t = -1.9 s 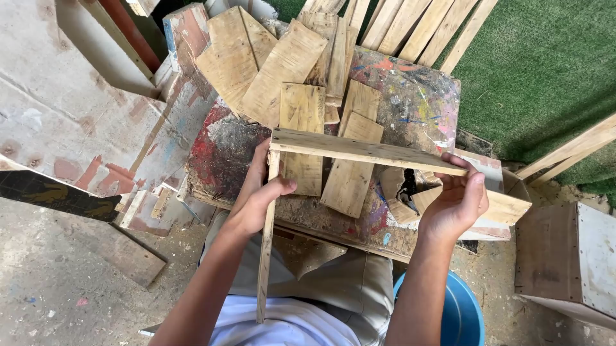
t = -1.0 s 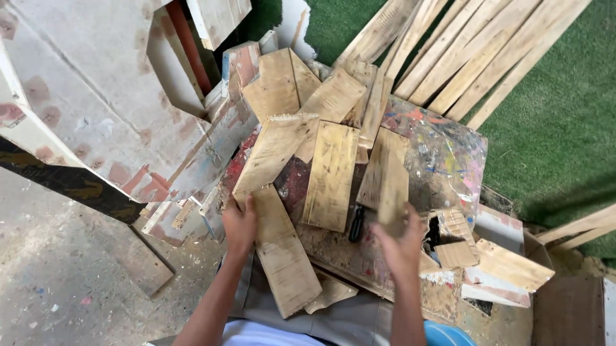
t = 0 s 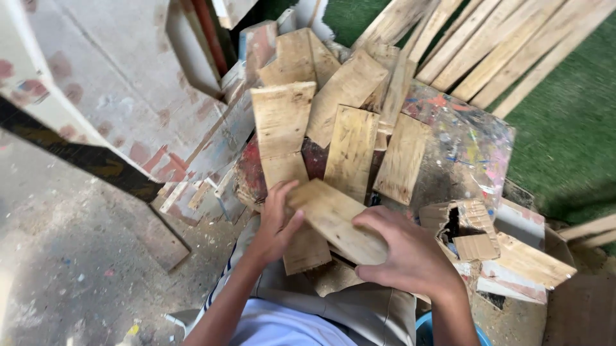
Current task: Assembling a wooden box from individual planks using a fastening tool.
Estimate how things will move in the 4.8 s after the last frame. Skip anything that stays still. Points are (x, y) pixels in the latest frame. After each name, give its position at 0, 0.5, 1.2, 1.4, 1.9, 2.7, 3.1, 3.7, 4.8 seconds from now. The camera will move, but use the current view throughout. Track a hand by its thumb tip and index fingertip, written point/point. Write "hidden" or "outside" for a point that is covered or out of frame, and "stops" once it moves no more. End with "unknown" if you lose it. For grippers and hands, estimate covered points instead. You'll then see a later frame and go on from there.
L-shaped joined wooden planks: (284, 161) (286, 169) (284, 173) (284, 176) (278, 176) (275, 179) (273, 177) (289, 169) (254, 173)
pale wooden plank with nail holes: (339, 221) (363, 161) (294, 144) (293, 150) (295, 152) (308, 149) (305, 153) (367, 151) (463, 188)
left hand: (302, 212)/(299, 183) (289, 236)/(289, 233) (293, 234)/(291, 233) (293, 234)/(291, 234) (263, 191)/(249, 182) (289, 68)/(271, 92) (289, 70)/(266, 92) (262, 112)/(271, 73) (213, 143)/(212, 149)
right hand: (360, 273)/(353, 228) (363, 230)/(379, 178) (308, 223)/(319, 166) (310, 225)/(320, 171) (304, 229)/(321, 167) (301, 231)/(322, 168) (294, 233)/(316, 176) (361, 225)/(379, 179) (466, 246)/(462, 217)

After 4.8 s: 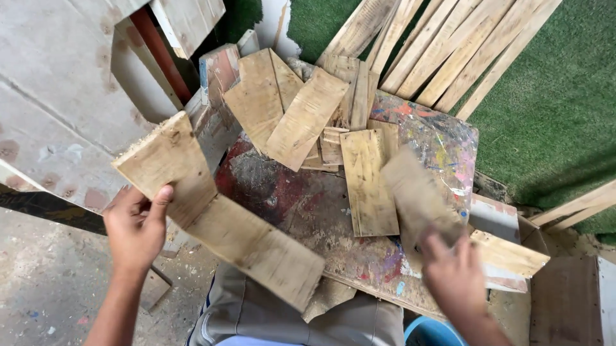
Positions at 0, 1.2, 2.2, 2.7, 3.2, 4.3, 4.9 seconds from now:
L-shaped joined wooden planks: (217, 213) (279, 216) (224, 232) (234, 241) (232, 254) (272, 294) (262, 244)
pale wooden plank with nail holes: (424, 204) (352, 271) (384, 227) (339, 204) (340, 212) (355, 256) (365, 197)
left hand: (168, 189)/(168, 195) (259, 225)/(259, 230) (205, 212)/(200, 228) (209, 225)/(206, 217) (206, 237)/(206, 229) (260, 270)/(263, 263) (239, 217)/(241, 217)
right hand: (437, 254)/(430, 227) (371, 309)/(368, 298) (369, 277)/(381, 259) (347, 241)/(352, 223) (347, 252)/(350, 236) (359, 285)/(369, 279) (362, 231)/(372, 227)

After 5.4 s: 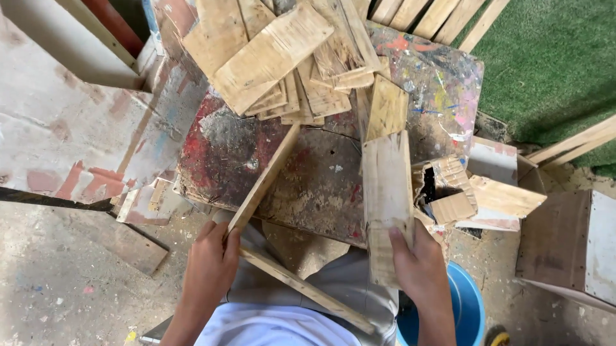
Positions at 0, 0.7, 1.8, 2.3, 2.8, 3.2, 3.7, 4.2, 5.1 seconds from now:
L-shaped joined wooden planks: (252, 256) (289, 222) (242, 236) (239, 202) (242, 208) (235, 228) (238, 214) (225, 224) (236, 213)
pale wooden plank with nail holes: (388, 204) (432, 250) (378, 249) (376, 242) (377, 235) (363, 196) (352, 183) (359, 183) (352, 174)
long tan wooden plank: (272, 58) (272, 58) (271, 61) (271, 50) (270, 49) (268, 61) (255, 100) stops
left hand: (236, 231)/(233, 249) (276, 185)/(269, 204) (225, 204)/(212, 229) (227, 165)/(217, 185) (228, 170)/(223, 180) (222, 199)/(207, 211) (226, 182)/(214, 194) (213, 191)/(200, 207) (224, 184)/(213, 196)
right hand: (395, 228)/(395, 219) (433, 288)/(432, 272) (388, 272)/(392, 271) (382, 259)/(386, 259) (384, 254)/(386, 254) (362, 214)/(363, 205) (353, 195)/(360, 183) (360, 196)/(365, 183) (373, 187)/(366, 177)

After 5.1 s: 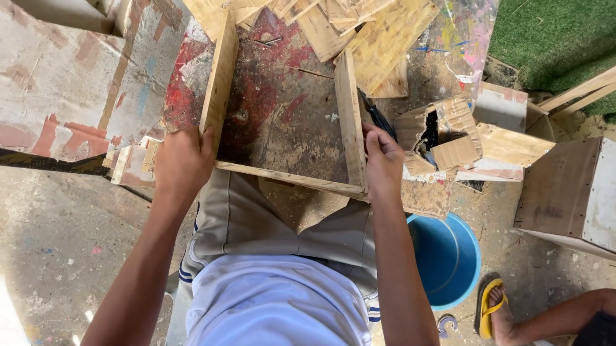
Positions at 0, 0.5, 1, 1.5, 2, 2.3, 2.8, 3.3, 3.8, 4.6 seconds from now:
pale wooden plank with nail holes: (350, 120) (353, 124) (357, 126) (361, 123) stops
left hand: (213, 135)/(203, 149) (211, 133)/(200, 148) (206, 129)/(197, 142) (207, 127)/(204, 135) (209, 119)/(212, 125) (209, 118)/(211, 130) (206, 118)/(209, 124) (206, 120)/(209, 121) (211, 114)/(213, 112) (209, 114)/(211, 114)
right hand: (373, 133)/(366, 124) (349, 140)/(358, 129) (352, 138)/(366, 127) (366, 132)/(371, 128) (371, 133)/(374, 128) (373, 134)/(374, 129) (368, 135)/(370, 129) (368, 133)/(370, 128) (371, 132)/(370, 129) (367, 129)/(366, 126)

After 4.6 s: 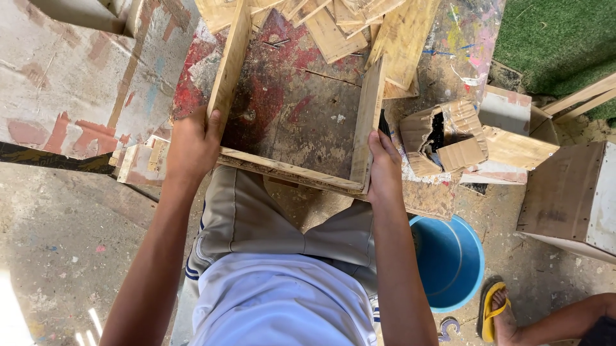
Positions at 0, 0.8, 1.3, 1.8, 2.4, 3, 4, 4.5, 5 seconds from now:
L-shaped joined wooden planks: (233, 156) (232, 157) (232, 158) (220, 148) (223, 150) (223, 149) (217, 155) (218, 155) (222, 158)
left hand: (217, 114)/(219, 114) (212, 116)/(214, 118) (214, 116)/(214, 121) (340, 195)/(341, 168) (331, 185)/(329, 179) (333, 185)/(333, 175) (332, 185)/(331, 178) (327, 183)/(334, 178) (322, 185)/(334, 184)
right hand: (373, 131)/(372, 127) (371, 128)/(371, 126) (371, 130)/(371, 126) (362, 127)/(367, 124) (367, 135)/(371, 137) (375, 140)/(370, 142) (380, 135)/(368, 132) (378, 134)/(368, 133) (362, 137)/(376, 134)

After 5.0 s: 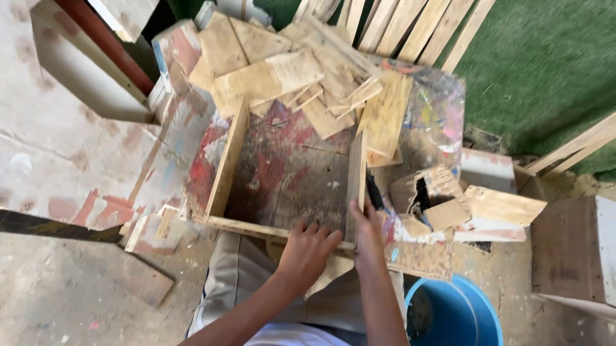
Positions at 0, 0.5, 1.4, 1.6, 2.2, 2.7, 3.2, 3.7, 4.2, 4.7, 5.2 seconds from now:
pale wooden plank with nail holes: (357, 185) (357, 185) (357, 182) (357, 182) (358, 183) (356, 180) (346, 163) (322, 150) stops
yellowish wooden plank with dark marks: (385, 112) (385, 112) (385, 112) (385, 112) (385, 112) (385, 112) (385, 112) (386, 104) (389, 121) (385, 199) (359, 185)
left hand: (319, 245)/(330, 244) (323, 245)/(333, 241) (326, 242)/(335, 235) (325, 242)/(335, 236) (325, 243)/(338, 233) (347, 248)/(345, 238) (353, 250)/(346, 243) (352, 249)/(347, 245) (353, 247)/(345, 249) (347, 251)/(340, 243) (344, 251)/(345, 243)
right hand: (350, 199)/(365, 197) (352, 200)/(356, 194) (352, 193)/(359, 191) (353, 195)/(359, 193) (353, 195)/(359, 195) (362, 196)/(360, 199) (360, 179)/(352, 176) (349, 137)/(395, 125) (393, 153)/(395, 137) (373, 262)/(391, 230) (363, 226)/(368, 207)

